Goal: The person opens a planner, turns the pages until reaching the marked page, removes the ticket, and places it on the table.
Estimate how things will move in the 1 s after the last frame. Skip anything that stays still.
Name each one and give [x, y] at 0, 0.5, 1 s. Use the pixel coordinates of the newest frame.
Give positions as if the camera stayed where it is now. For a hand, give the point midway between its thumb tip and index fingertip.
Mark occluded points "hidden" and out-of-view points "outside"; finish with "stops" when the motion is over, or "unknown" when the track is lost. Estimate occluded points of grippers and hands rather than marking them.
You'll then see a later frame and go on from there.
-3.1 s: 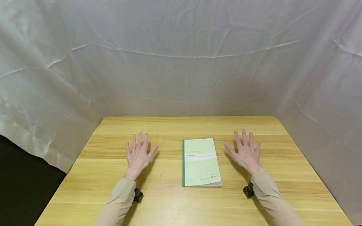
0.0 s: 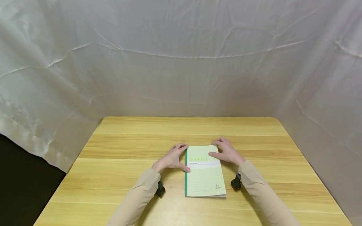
right hand: [211, 149] [213, 146] [210, 137]

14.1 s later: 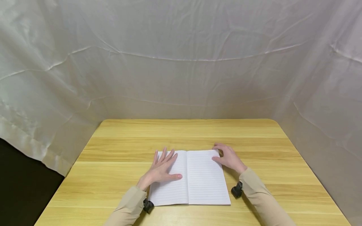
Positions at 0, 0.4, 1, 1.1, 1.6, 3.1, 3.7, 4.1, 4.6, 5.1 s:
right hand: [214, 153] [214, 154] [209, 158] [208, 160] [207, 165] [210, 161] [213, 157] [213, 154] stops

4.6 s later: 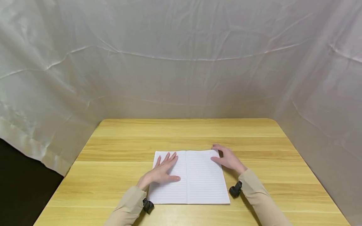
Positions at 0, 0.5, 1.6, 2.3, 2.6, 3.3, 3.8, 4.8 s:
right hand: [212, 153] [213, 152] [205, 165] [202, 168] [203, 166] [210, 160] [212, 157] [211, 153]

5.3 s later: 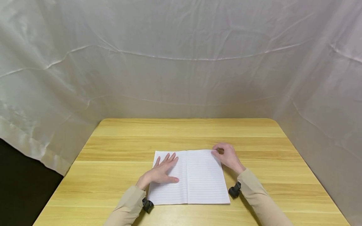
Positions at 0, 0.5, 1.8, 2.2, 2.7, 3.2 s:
right hand: [213, 152] [208, 159] [200, 167] [203, 162] [208, 160] [210, 156]

